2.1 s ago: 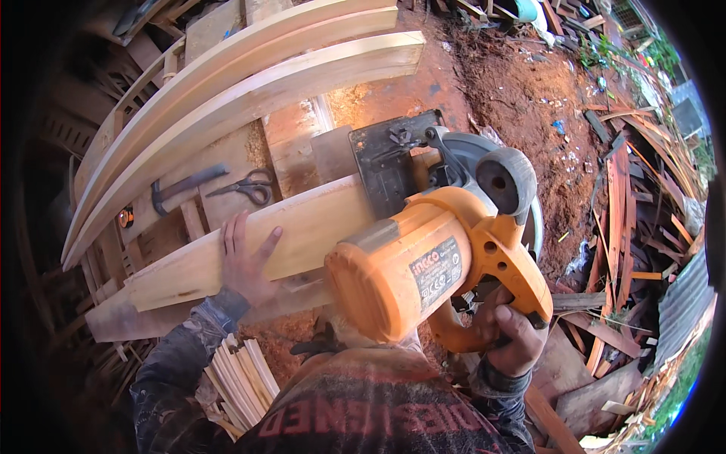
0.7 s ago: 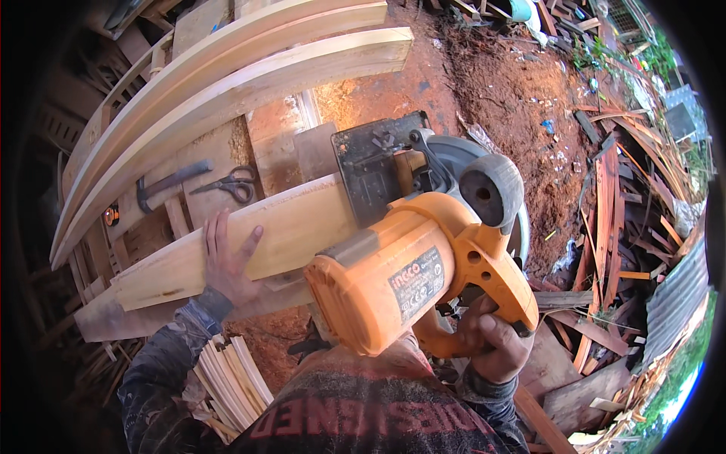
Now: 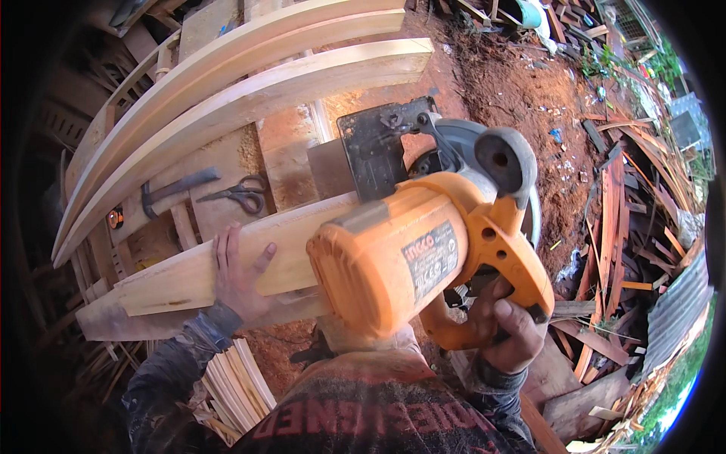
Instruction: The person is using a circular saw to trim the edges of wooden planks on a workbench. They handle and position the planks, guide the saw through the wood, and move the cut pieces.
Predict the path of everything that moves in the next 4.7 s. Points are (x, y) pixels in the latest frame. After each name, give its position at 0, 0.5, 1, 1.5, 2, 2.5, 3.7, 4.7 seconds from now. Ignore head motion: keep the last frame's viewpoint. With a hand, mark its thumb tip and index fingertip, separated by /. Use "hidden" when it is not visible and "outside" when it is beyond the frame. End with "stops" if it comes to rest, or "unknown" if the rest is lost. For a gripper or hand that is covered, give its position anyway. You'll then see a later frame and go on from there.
orange circular saw: (429, 225) (454, 167) (524, 354) (454, 339) (465, 283) (454, 284) (464, 288) (464, 288)
pale wooden plank: (238, 261) (257, 249) (274, 233) (259, 175) (263, 174) hidden hidden hidden
small pale wood offcut: hidden hidden (427, 160) (427, 160) (427, 160) (427, 160) (427, 160) (458, 178)
left hand: (273, 286)/(274, 241) (276, 275)/(276, 235) (276, 265)/(268, 227) (272, 170)/(264, 147) (246, 172)/(227, 147) (229, 183)/(204, 157) (262, 238)/(247, 242) (351, 216)/(339, 219)
right hand: (505, 304)/(499, 282) (496, 228)/(481, 204) (520, 385)/(521, 375) (458, 344)/(455, 345) (455, 293)/(457, 289) (446, 305)/(445, 301) (456, 210)/(457, 212) (459, 183)/(460, 175)

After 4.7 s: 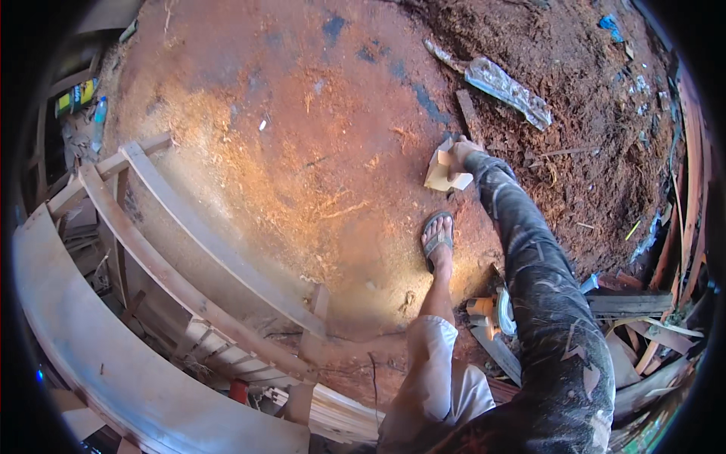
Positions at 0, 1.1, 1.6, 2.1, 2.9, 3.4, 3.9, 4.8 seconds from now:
left hand: (283, 378)/(278, 369) (399, 415)/(403, 398) outside outside/(200, 437) outside outside outside (327, 442)/(321, 440)
right hand: (448, 182)/(449, 156) (626, 441)/(630, 440) (526, 409)/(531, 401) outside outside outside outside (542, 444)/(548, 442)

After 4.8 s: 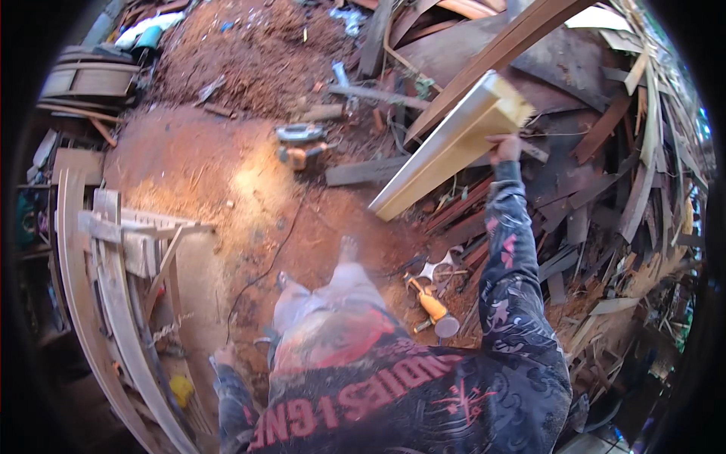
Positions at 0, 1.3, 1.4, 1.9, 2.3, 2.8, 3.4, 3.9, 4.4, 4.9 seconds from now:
pale wooden plank: (454, 148) (400, 143) stops
long pale wooden plank: (88, 289) (88, 289) (88, 289) (88, 289) (84, 312) (121, 320) (105, 381) (123, 361) (109, 292) (120, 273)
left hand: (232, 341)/(232, 347) (212, 352)/(214, 350) (192, 365)/(195, 363) (144, 391)/(145, 384) (128, 388)/(128, 380) (121, 372)/(120, 362) (124, 390)/(119, 378) (137, 404)/(138, 393) (161, 416)/(165, 404) (144, 394)/(153, 386)
right hand: (492, 137)/(494, 126) (287, 224)/(291, 228) (237, 214)/(243, 218) (85, 170)/(93, 175) (75, 161)/(90, 157) (85, 127)/(91, 108) (82, 134)/(86, 115) (108, 125)/(117, 109) (95, 141)/(112, 128) (128, 99)/(142, 87)

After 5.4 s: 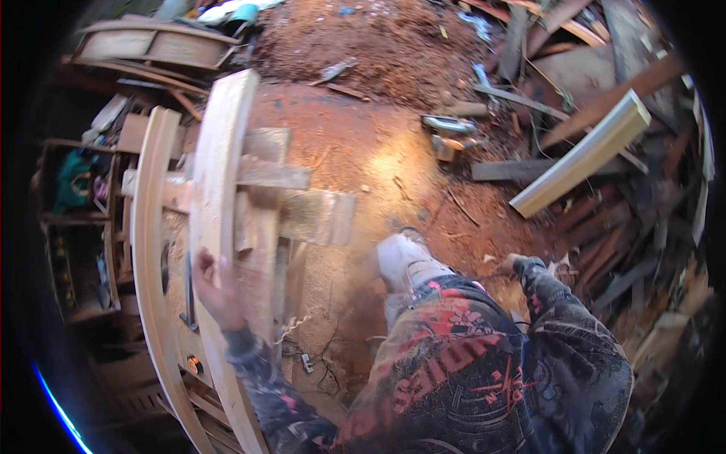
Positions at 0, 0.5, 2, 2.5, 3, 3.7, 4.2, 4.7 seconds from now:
orange circular saw: (450, 136) (450, 136) (426, 118) (329, 60) (263, 88) (271, 98) stops
long pale wooden plank: (216, 250) (207, 172) (205, 239) (201, 256) (200, 254) (201, 234) stops
left hand: (220, 259)/(205, 251) (219, 183)/(190, 168) (238, 177)/(203, 150) (228, 192)/(195, 186) (222, 152)/(200, 167) stops
right hand: (496, 260)/(500, 264) (476, 196)/(484, 202) (436, 112)/(434, 116) (363, 45)/(358, 48) (292, 49)/(289, 58) (294, 53)/(299, 59) (303, 53)/(299, 60) (300, 53)/(296, 58)

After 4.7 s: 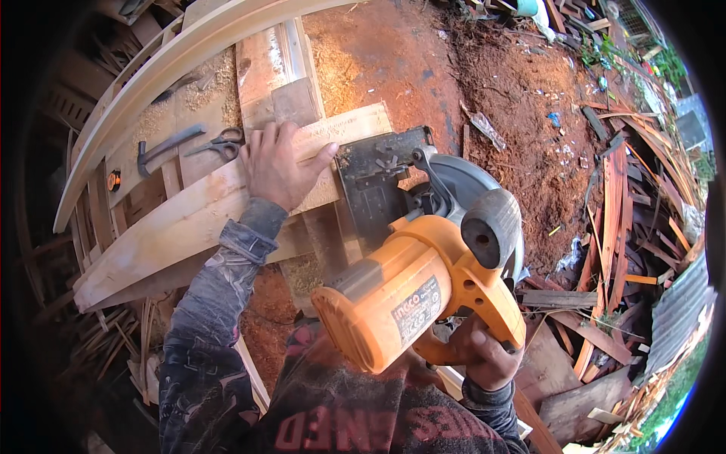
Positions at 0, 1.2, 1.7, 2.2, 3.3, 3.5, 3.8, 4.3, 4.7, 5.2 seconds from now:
orange circular saw: (420, 257) (418, 256) (419, 254) (420, 248) (415, 221) (413, 216) (411, 207) (403, 190) (399, 179) (395, 164)
long pale wooden plank: (221, 202) (219, 205) (218, 201) (217, 201) (212, 202) (209, 201) (208, 200) (203, 199) (200, 197) (199, 195)
left hand: (334, 150)/(297, 134) (331, 148)/(295, 134) (329, 149)/(296, 132) (329, 147)/(297, 134) (295, 139)/(292, 135) (294, 138)/(292, 134) (294, 139)/(293, 135) (293, 140)/(292, 135) stops
right hand: (471, 341)/(470, 321) (465, 340)/(465, 311) (475, 340)/(468, 317) (476, 332)/(469, 304) (478, 308)/(466, 282) (477, 304)/(465, 275) (475, 296)/(464, 268) (476, 274)/(463, 254) (476, 261)/(460, 236) (473, 244)/(457, 215)

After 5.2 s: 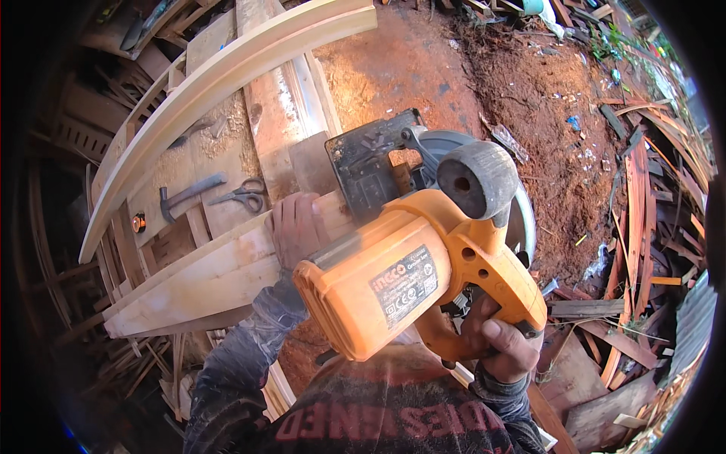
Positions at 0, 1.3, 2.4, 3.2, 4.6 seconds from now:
orange circular saw: (420, 229) (568, 230) (470, 276) (469, 291) (469, 291)
long pale wooden plank: (229, 263) (274, 244) (275, 205) hidden (282, 205)
small notched wood offcut: hidden (420, 205) (420, 205) (420, 205) (566, 290)
left hand: (315, 207)/(313, 196) (311, 194)/(303, 182) (272, 191)/(264, 173) (261, 191)/(246, 177) (270, 177)/(268, 172)
right hand: (490, 328)/(478, 291) (569, 319)/(565, 302) (460, 291)/(463, 284) (438, 318)/(440, 321) (547, 315)/(549, 311)

